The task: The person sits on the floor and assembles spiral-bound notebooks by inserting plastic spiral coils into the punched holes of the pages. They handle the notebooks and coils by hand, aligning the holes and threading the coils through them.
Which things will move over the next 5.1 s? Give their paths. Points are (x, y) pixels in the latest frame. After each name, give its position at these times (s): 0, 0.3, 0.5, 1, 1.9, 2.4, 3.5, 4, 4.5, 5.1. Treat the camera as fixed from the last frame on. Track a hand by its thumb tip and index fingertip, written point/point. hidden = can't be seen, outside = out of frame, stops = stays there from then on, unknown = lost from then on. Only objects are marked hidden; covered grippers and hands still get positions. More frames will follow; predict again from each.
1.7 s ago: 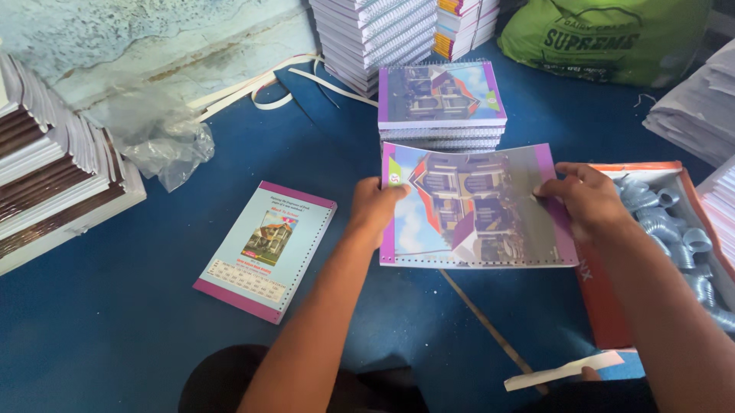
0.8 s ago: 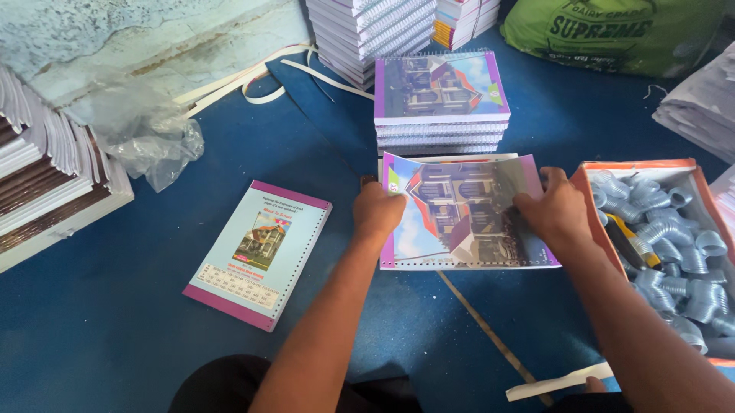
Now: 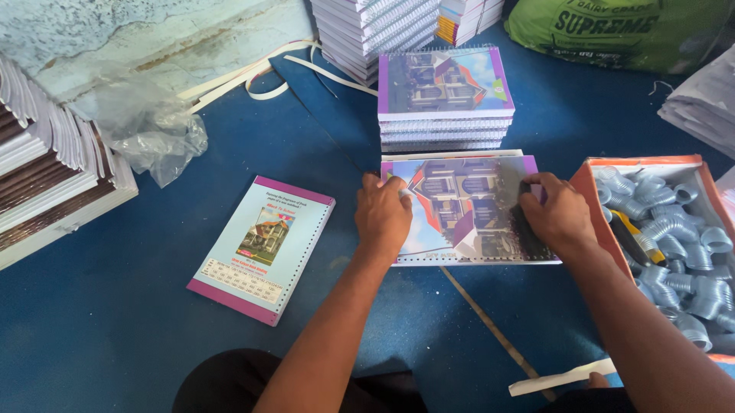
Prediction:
clear plastic spiral coil: hidden hidden hidden hidden hidden hidden (484, 327) (445, 316) (451, 313) (454, 314)
left hand: (407, 199)/(403, 186) (408, 199)/(402, 184) (411, 195)/(397, 184) (395, 190)/(382, 180) (504, 283)/(506, 275) (483, 296)/(485, 289) (470, 321)/(472, 303) (463, 324)/(458, 299) (469, 319)/(466, 295) (476, 329)/(469, 301)
right hand: (526, 194)/(530, 178) (528, 195)/(532, 178) (530, 195)/(534, 178) (547, 204)/(560, 182) (672, 260)/(702, 274) (679, 258)/(715, 265) (490, 347)/(473, 310) (483, 330)/(470, 306) (482, 329)/(469, 316) (489, 324)/(475, 314)

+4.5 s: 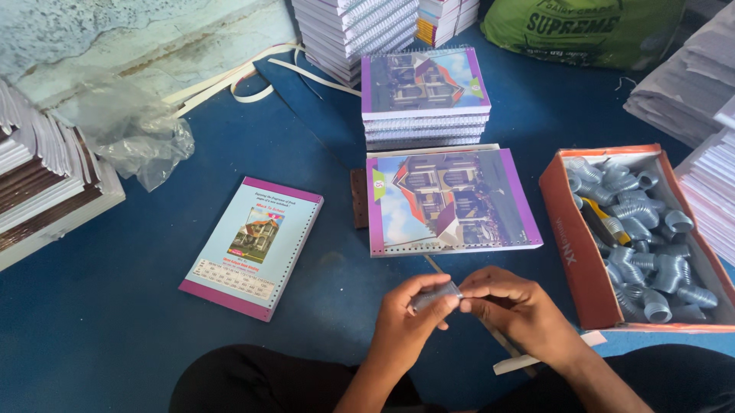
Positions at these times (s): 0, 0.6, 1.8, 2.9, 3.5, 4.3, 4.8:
clear plastic spiral coil: (436, 297) (439, 298) (468, 285) (449, 268) (450, 284) (455, 286) (467, 293)
left hand: (454, 301)/(450, 280) (461, 310)/(453, 285) (428, 300)/(446, 304) (408, 284)/(405, 284) (452, 296)/(453, 290) (461, 298)/(447, 274) (441, 298)/(444, 306)
right hand: (466, 310)/(454, 299) (473, 306)/(460, 298) (545, 248)/(548, 264) (566, 245)/(568, 256) (488, 280)/(489, 267) (492, 278)/(492, 275) (534, 250)/(527, 256)

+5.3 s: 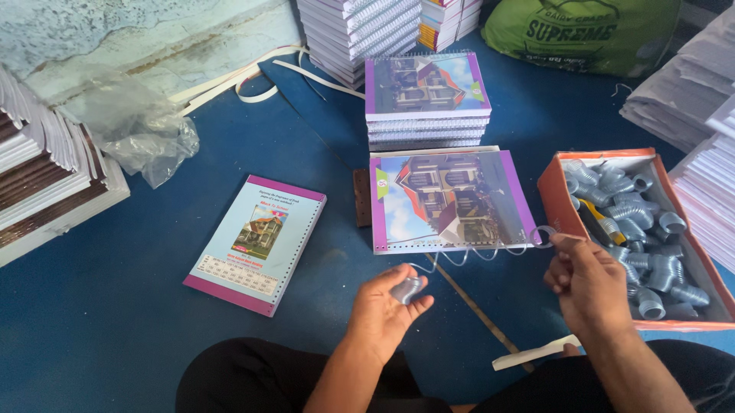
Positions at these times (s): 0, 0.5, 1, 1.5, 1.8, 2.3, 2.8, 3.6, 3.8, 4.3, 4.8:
clear plastic spiral coil: (448, 259) (456, 246) (451, 250) (469, 272) (467, 272) (472, 279) (487, 271) (473, 241) (474, 241) (462, 240) (477, 266)
left hand: (404, 266)/(408, 274) (351, 252)/(355, 258) (377, 255)/(381, 257) (452, 282)/(454, 290) (454, 285)/(456, 292) (459, 289)/(452, 274) (457, 290)/(450, 291) (354, 246)/(355, 249) (327, 239)/(331, 242) (289, 239)/(296, 236) (441, 278)/(442, 283)
right hand: (562, 240)/(560, 247) (588, 233)/(593, 243) (565, 239)/(568, 251) (495, 271)/(502, 252) (470, 302)/(471, 282) (501, 271)/(498, 271) (541, 245)/(535, 250) (594, 227)/(602, 241) (595, 229)/(604, 242) (602, 230)/(605, 238) (522, 251)/(516, 259)

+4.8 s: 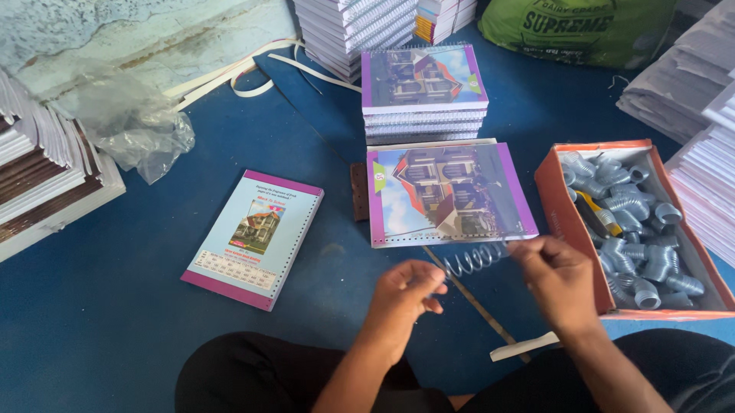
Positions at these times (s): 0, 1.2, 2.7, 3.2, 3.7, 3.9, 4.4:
clear plastic spiral coil: (473, 259) (462, 281) (504, 241) (484, 237) (471, 262) (468, 272) (448, 291)
left hand: (438, 272)/(438, 277) (462, 293)/(461, 286) (353, 239)/(362, 249) (287, 231)/(298, 237) (430, 271)/(437, 279) (459, 295)/(459, 293) (465, 301)/(457, 292)
right hand: (518, 244)/(512, 253) (475, 285)/(470, 278) (569, 233)/(561, 242) (587, 232)/(593, 243) (500, 258)/(497, 270) (489, 265)/(488, 264) (463, 289)/(460, 279)

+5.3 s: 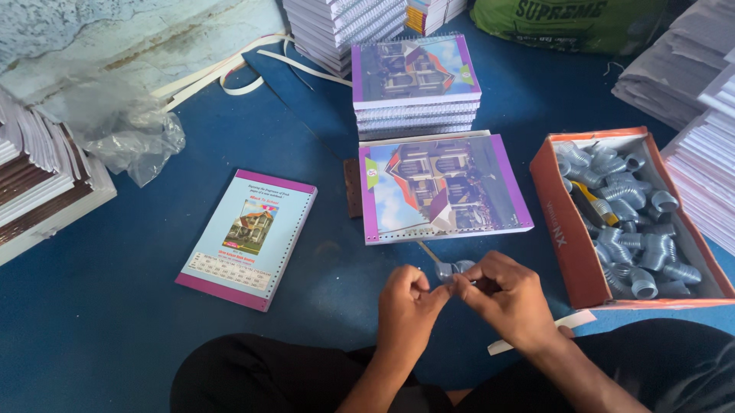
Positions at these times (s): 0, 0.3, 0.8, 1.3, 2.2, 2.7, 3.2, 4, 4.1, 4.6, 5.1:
clear plastic spiral coil: (451, 271) (452, 273) (463, 259) (485, 241) (486, 233) (484, 232) (459, 242) (434, 275) (432, 279) (441, 261) (443, 297)
left hand: (458, 286)/(427, 291) (449, 285)/(447, 274) (408, 256)/(419, 268) (319, 239)/(323, 255) (226, 253)/(225, 263) (206, 267)/(203, 274) (288, 235)/(293, 249) (419, 277)/(394, 255) (433, 296)/(424, 253) (409, 259)/(422, 254) (442, 298)/(437, 312)
right hand: (456, 286)/(463, 284) (459, 287)/(465, 286) (489, 257)/(485, 264) (540, 235)/(540, 248) (576, 223)/(574, 227) (589, 220)/(590, 231) (531, 236)/(535, 252) (464, 276)/(465, 279) (458, 283)/(455, 281) (463, 301)/(467, 248) (458, 317)/(437, 289)

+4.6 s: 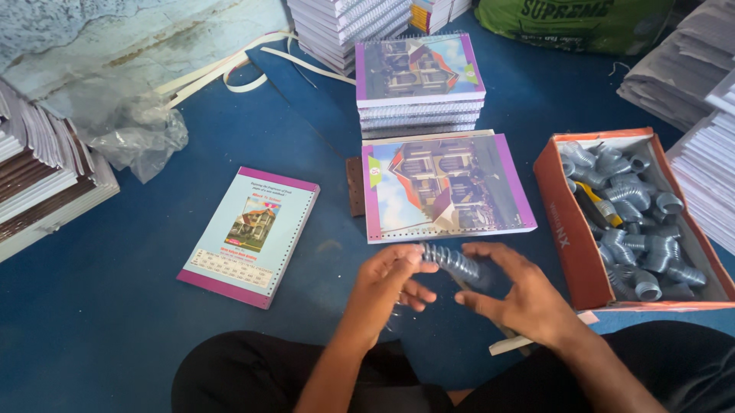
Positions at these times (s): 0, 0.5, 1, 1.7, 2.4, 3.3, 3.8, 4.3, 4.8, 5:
clear plastic spiral coil: (443, 259) (445, 295) (447, 264) (424, 282) (434, 264) (405, 277) (407, 280) (397, 290) (410, 280) (407, 272)
left hand: (412, 257)/(425, 252) (444, 296)/(439, 310) (417, 275)/(418, 289) (386, 254)/(387, 265) (420, 267)/(423, 272) (424, 287)/(421, 270) (418, 293)/(420, 279) (429, 283)/(422, 276) (425, 284)/(423, 269) (428, 284)/(417, 254)
right hand: (465, 299)/(469, 247) (459, 315)/(439, 287) (474, 268)/(467, 247) (464, 279)/(465, 256) (430, 288)/(424, 249) (441, 275)/(437, 279) (437, 272)/(437, 283) (437, 266)/(442, 282) (438, 269)/(451, 287) (439, 257)/(439, 271)

